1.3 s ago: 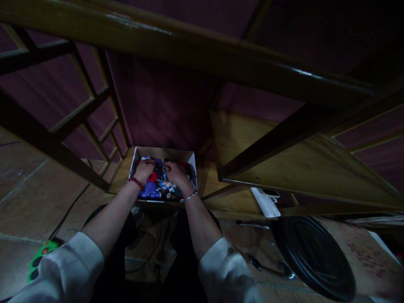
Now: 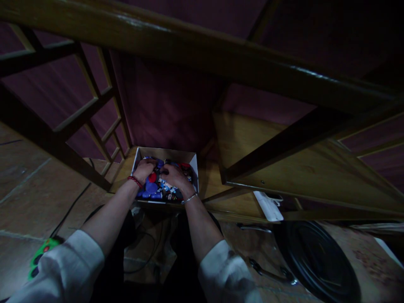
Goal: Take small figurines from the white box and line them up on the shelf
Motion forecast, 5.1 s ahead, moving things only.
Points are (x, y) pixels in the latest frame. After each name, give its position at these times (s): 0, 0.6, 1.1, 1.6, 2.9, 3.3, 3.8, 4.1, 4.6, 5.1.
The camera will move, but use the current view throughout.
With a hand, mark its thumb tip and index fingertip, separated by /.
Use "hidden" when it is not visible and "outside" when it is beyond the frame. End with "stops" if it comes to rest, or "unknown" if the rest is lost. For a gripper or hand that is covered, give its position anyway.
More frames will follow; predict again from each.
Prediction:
left hand: (157, 165)/(160, 163) (153, 170)/(157, 167) (152, 172)/(158, 170) unknown
right hand: (161, 176)/(160, 172) (155, 181)/(157, 175) (155, 180)/(157, 177) (162, 176)/(159, 177) (175, 176)/(171, 173) (175, 176)/(170, 171) (165, 176)/(166, 173) (165, 176)/(166, 174) (164, 179)/(164, 178) (167, 180)/(167, 173)

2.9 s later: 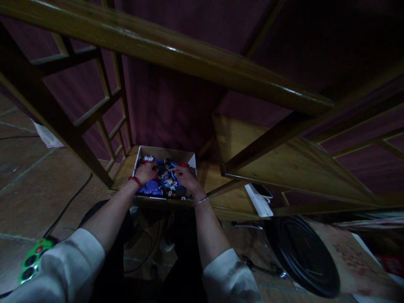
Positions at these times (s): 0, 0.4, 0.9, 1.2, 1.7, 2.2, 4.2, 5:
left hand: (157, 170)/(159, 168) (157, 170)/(159, 167) (156, 170)/(159, 167) (156, 170)/(159, 167) (156, 170)/(159, 167) (156, 169)/(159, 167) (170, 168)/(170, 163) (167, 168)/(168, 163)
right hand: (176, 174)/(172, 171) (175, 174)/(171, 169) (166, 174)/(167, 171) (166, 174)/(166, 172) (165, 177)/(164, 175) (168, 177)/(167, 171) (170, 172)/(171, 167) (179, 176)/(176, 173)

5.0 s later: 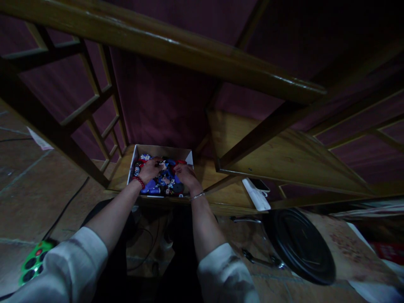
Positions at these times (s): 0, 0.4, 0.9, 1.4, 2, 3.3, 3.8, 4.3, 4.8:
small black-haired figurine in white: (162, 166) (163, 166) (162, 165) (163, 164) (162, 162) (166, 163) (166, 168) (166, 176) (167, 179)
left hand: (164, 166)/(165, 161) (164, 166)/(165, 162) (164, 166)/(164, 162) (164, 165)/(165, 161) (166, 163)/(163, 161) (167, 163)/(167, 161) (167, 166)/(165, 164) (165, 174)/(164, 173) (157, 181)/(156, 178)
right hand: (177, 174)/(173, 171) (171, 173)/(172, 170) (170, 173)/(172, 171) (177, 168)/(175, 168) (173, 170)/(171, 167) (167, 163)/(167, 161) (167, 167)/(167, 164) (168, 176)/(168, 175) (167, 179)/(170, 175)

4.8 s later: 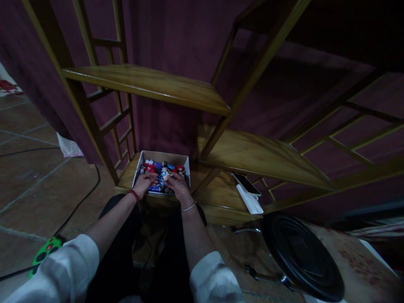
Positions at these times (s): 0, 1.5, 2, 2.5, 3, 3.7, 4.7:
right hand: (166, 175)/(169, 173) (163, 176)/(165, 173) (164, 176)/(166, 173) (162, 176)/(164, 173) (161, 176)/(164, 172) (161, 177)/(164, 173) (160, 179)/(159, 174)

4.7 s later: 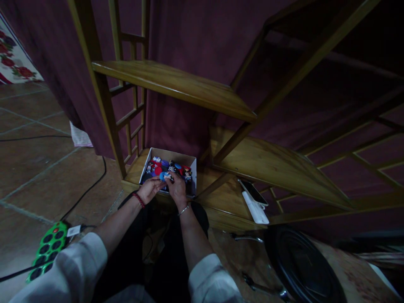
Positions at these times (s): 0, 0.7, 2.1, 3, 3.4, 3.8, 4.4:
left hand: (163, 183)/(165, 177) (165, 184)/(167, 178) (164, 184)/(166, 177) (161, 179)/(160, 179) (158, 180)/(156, 180) (159, 183)/(160, 178) (161, 185)/(161, 177)

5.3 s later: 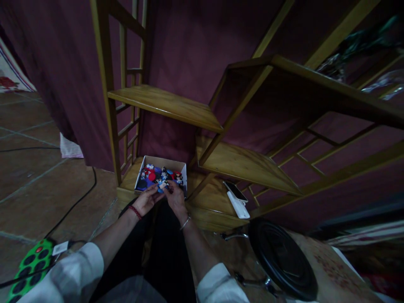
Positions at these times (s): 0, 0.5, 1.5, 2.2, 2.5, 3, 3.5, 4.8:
small black-haired figurine in white: (164, 185) (177, 186) (227, 196) (266, 195) (275, 191) (281, 184) (287, 178) (279, 164)
round blue figurine base: (161, 189) (175, 191) (226, 201) (264, 200) (273, 195) (277, 188) (284, 181) (277, 167)
left hand: (159, 189)/(158, 185) (170, 191)/(169, 186) (223, 204)/(219, 196) (269, 207)/(267, 196) (277, 202)/(273, 193) (268, 189)/(273, 187) (272, 185)/(281, 182) (279, 180)/(280, 173)
right hand: (164, 188)/(165, 181) (178, 190)/(179, 184) (225, 208)/(227, 194) (263, 206)/(265, 194) (273, 202)/(274, 190) (281, 194)/(281, 184) (284, 185)/(285, 178) (275, 169)/(279, 166)

